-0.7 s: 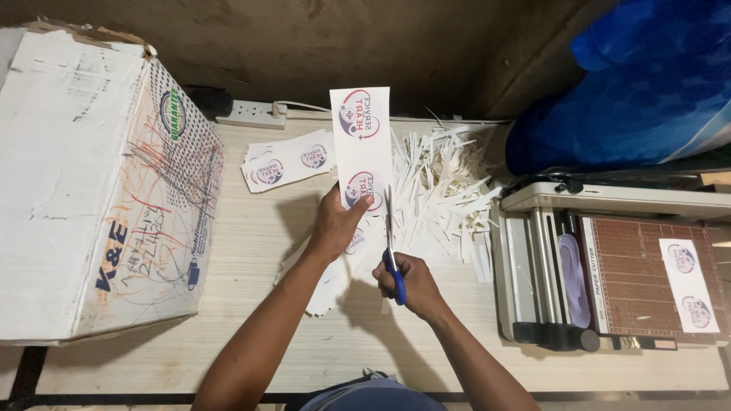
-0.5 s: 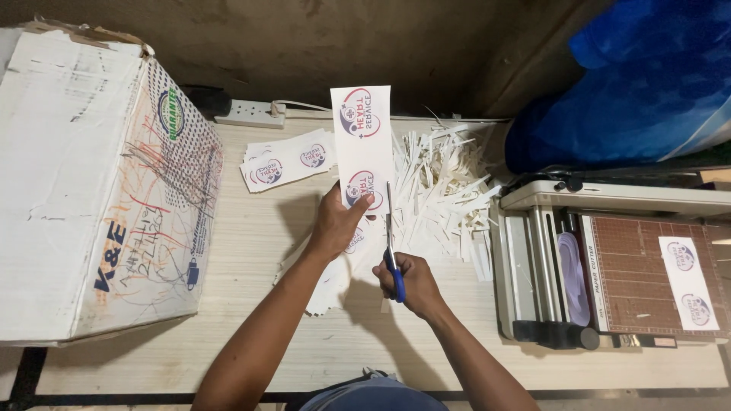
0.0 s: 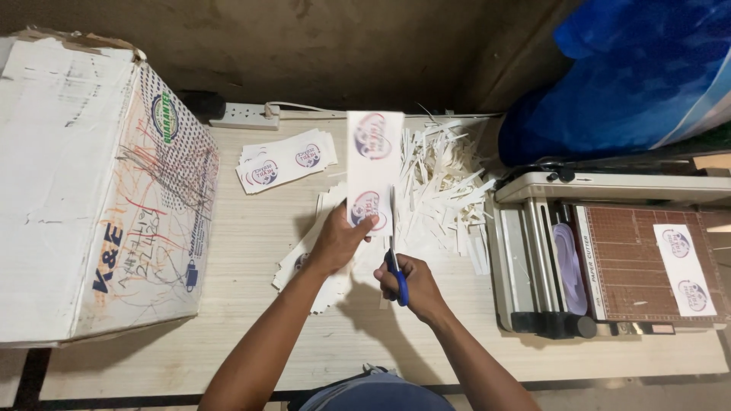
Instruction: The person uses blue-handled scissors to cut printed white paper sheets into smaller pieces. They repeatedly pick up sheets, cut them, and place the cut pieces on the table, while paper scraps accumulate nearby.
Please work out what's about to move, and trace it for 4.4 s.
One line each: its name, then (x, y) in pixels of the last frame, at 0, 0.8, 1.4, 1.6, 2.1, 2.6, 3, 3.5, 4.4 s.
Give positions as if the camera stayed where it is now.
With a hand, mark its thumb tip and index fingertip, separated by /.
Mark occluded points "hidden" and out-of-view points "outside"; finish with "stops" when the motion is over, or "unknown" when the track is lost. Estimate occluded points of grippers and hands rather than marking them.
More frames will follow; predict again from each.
blue-handled scissors: (393, 251) (394, 290) (390, 316) (397, 313) (406, 285) (415, 265) (410, 262) (398, 268) (394, 245)
white sheet with two printed logos: (372, 172) (368, 230) (364, 267) (370, 263) (379, 245) (389, 240) (385, 240) (355, 255) (276, 168)
left hand: (377, 217)/(373, 210) (375, 273)/(373, 259) (372, 310)/(372, 289) (376, 308)/(374, 291) (385, 289)/(385, 274) (390, 286)/(392, 271) (389, 282)/(389, 267) (344, 240)/(348, 235) (258, 190)/(260, 190)
right hand: (375, 271)/(382, 277) (369, 307)/(377, 316) (362, 327)/(367, 332) (369, 322)/(369, 325) (380, 289)/(382, 296) (389, 268)/(388, 271) (384, 266)/(390, 277) (384, 294)/(392, 294) (380, 264)/(402, 269)

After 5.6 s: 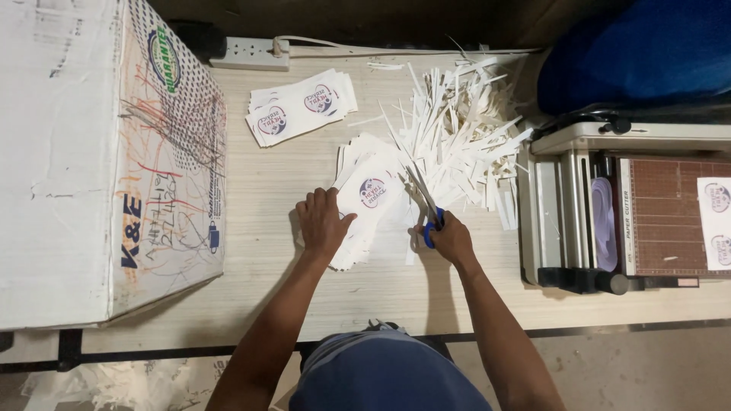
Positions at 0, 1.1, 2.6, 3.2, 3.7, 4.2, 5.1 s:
blue-handled scissors: (428, 205) (428, 206) (420, 182) (402, 219) (410, 231) (432, 216) (405, 244)
white sheet with two printed logos: (352, 209) (354, 210) (355, 208) (356, 209) (348, 209) (341, 205) (328, 176)
left hand: (354, 220)/(334, 194) (348, 218)/(340, 213) (358, 222)/(333, 206) (347, 217)/(336, 207) (354, 229)/(343, 213) (383, 232)/(380, 213) (383, 198)/(380, 182)
right hand: (415, 228)/(438, 232) (415, 224)/(436, 223) (407, 202)/(411, 201) (385, 240)/(398, 240) (384, 248)/(387, 246) (406, 238)/(406, 231) (386, 261)/(393, 270)

